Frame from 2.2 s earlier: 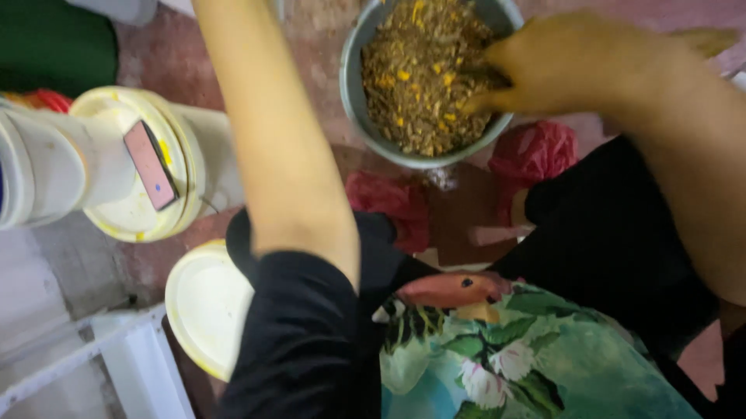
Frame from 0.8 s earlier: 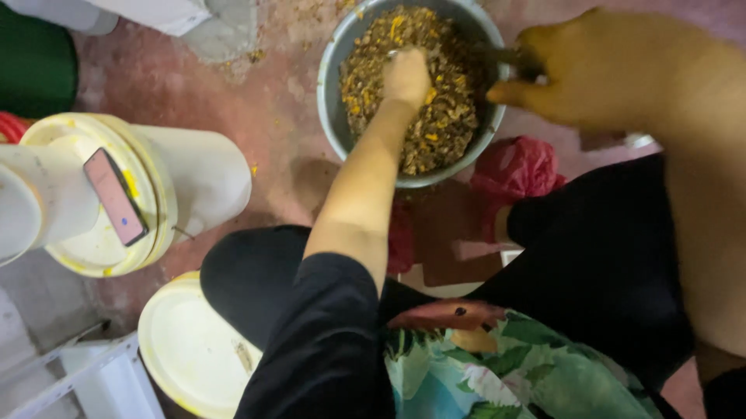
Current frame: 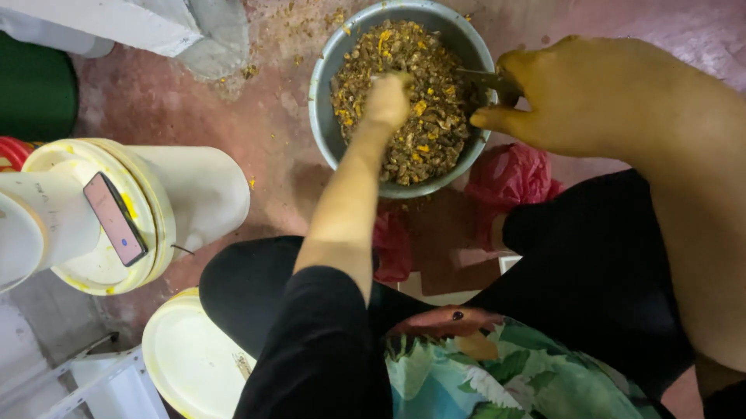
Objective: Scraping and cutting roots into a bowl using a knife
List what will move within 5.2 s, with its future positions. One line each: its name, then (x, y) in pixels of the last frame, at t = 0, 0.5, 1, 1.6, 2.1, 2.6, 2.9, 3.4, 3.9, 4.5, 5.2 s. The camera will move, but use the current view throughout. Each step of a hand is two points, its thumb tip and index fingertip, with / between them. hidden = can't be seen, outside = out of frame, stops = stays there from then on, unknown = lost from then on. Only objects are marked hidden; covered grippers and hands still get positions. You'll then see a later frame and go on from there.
small knife with wooden handle: (490, 79) (471, 44) (406, 8) (392, 32) (394, 29) (386, 81) (384, 72) (379, 48) (370, 45) (387, 45) (388, 28)
turmeric root piece: hidden (386, 53) (370, 46) (350, 45) (349, 70) (345, 81) (344, 77) (348, 80) (344, 73) (353, 67) (331, 66)
left hand: (400, 97)/(416, 81) (418, 69)/(409, 56) (353, 42)/(372, 8) (327, 27)/outside (327, 56)/(345, 37) (323, 67)/(333, 50) (324, 61)/(331, 40) (319, 56)/(341, 39) (319, 56)/(341, 37) (330, 67)/(339, 53) (315, 74)/(334, 38)
right hand: (478, 117)/(518, 94) (459, 90)/(494, 57) (400, 70)/(437, 5) (376, 60)/(432, 30) (392, 97)/(436, 42) (382, 98)/(429, 72) (365, 115)/(401, 57) (369, 93)/(408, 44) (353, 105)/(394, 32) (349, 105)/(405, 35) (369, 95)/(415, 27)

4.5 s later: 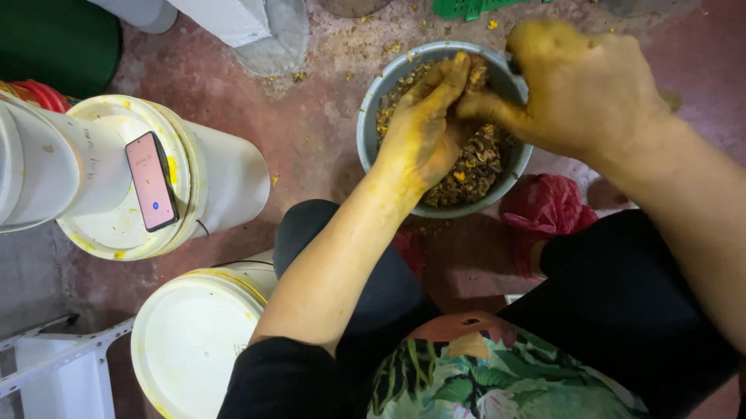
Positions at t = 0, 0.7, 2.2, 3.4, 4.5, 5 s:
small knife with wooden handle: (513, 64) (516, 51) (499, 83) (481, 99) (494, 68) (489, 90)
left hand: (456, 72)/(464, 63) (461, 71)/(477, 47) (478, 75)/(490, 46) (464, 63)/(478, 49) (473, 70)/(485, 44) (468, 69)/(480, 43)
right hand: (462, 108)/(528, 60) (483, 103)/(535, 55) (471, 117)/(503, 78) (464, 112)/(511, 98) (462, 104)/(518, 74) (469, 103)/(509, 84)

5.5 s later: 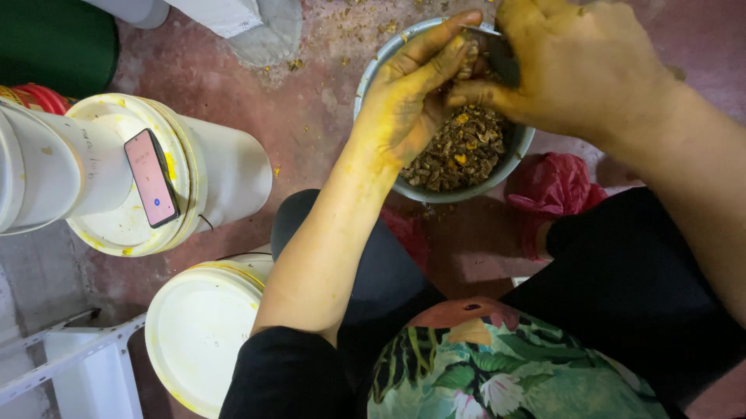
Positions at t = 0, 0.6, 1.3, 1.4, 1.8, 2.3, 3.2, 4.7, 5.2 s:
small knife with wooden handle: (492, 33) (474, 67) (474, 66) (479, 59) (485, 54) (483, 56) (488, 44) (479, 61) (481, 61)
turmeric root piece: (469, 58) (464, 48) (458, 44) (455, 39) (457, 45) (467, 49) (461, 46) (467, 42) (457, 45)
left hand: (461, 52)/(473, 18) (453, 50)/(463, 20) (442, 42)/(458, 18) (440, 38)/(451, 14) (444, 38)/(457, 10) (458, 50)/(471, 17) (448, 47)/(456, 14) (450, 45)/(459, 15) (444, 41)/(456, 19)
right hand: (451, 100)/(522, 37) (451, 87)/(504, 59) (450, 82)/(500, 60) (443, 93)/(505, 50) (446, 104)/(506, 50) (453, 81)/(503, 50) (454, 91)/(520, 48) (458, 76)/(499, 56) (459, 88)/(513, 59)

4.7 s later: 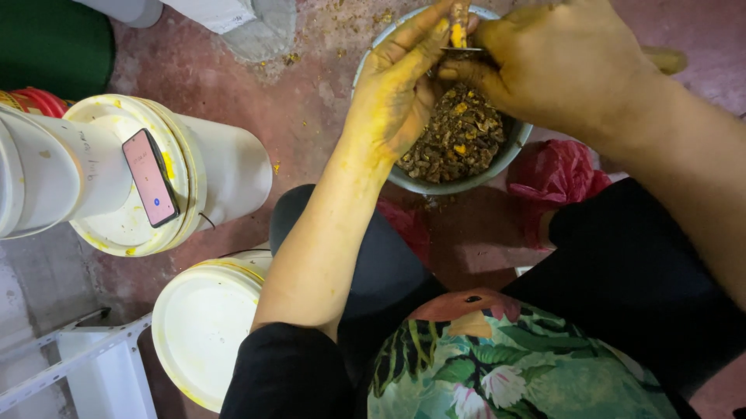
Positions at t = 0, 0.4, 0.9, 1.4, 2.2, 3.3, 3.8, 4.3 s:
small knife with wooden handle: (472, 50) (474, 50) (482, 17) (475, 43) (475, 59) (477, 45) (491, 23) (483, 33)
turmeric root piece: (458, 30) (449, 33) (456, 22) (454, 30) (459, 45) (455, 39) (459, 47) (457, 48)
left hand: (441, 34)/(449, 3) (435, 31)/(447, 6) (446, 41)/(451, 7) (438, 38)/(453, 7) (444, 34)/(459, 21) (443, 32)/(445, 26) (446, 28)/(458, 35) (442, 31)/(460, 19)
right hand: (451, 67)/(493, 44) (453, 79)/(508, 46) (477, 38)/(514, 27) (455, 73)/(495, 49) (458, 83)/(496, 57) (454, 76)/(470, 50) (460, 86)/(477, 33) (458, 81)/(497, 46)

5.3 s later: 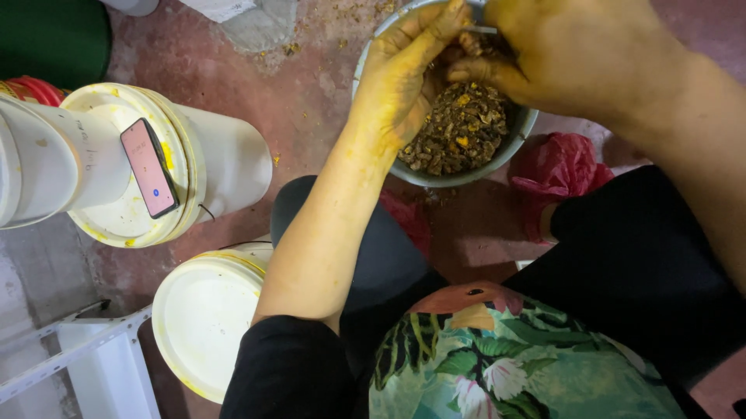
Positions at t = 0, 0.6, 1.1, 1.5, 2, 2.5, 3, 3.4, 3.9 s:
small knife with wooden handle: (487, 30) (492, 24) (484, 42) (484, 2) (483, 2) (483, 44) (486, 28) (483, 38) (480, 40)
left hand: (452, 15)/(460, 12) (451, 13)/(466, 13) (447, 9)/(457, 17) (452, 15)/outside (454, 15)/(458, 2) (456, 16)/(454, 13) (453, 17)/(455, 5) (456, 19)/(450, 14) (457, 16)/(456, 16)
right hand: (460, 73)/(512, 35) (463, 67)/(513, 36) (459, 71)/(483, 44) (463, 74)/(488, 26) (462, 66)/(519, 30) (464, 67)/(501, 44) (462, 73)/(514, 31) (466, 74)/(511, 42) (455, 68)/(487, 45)

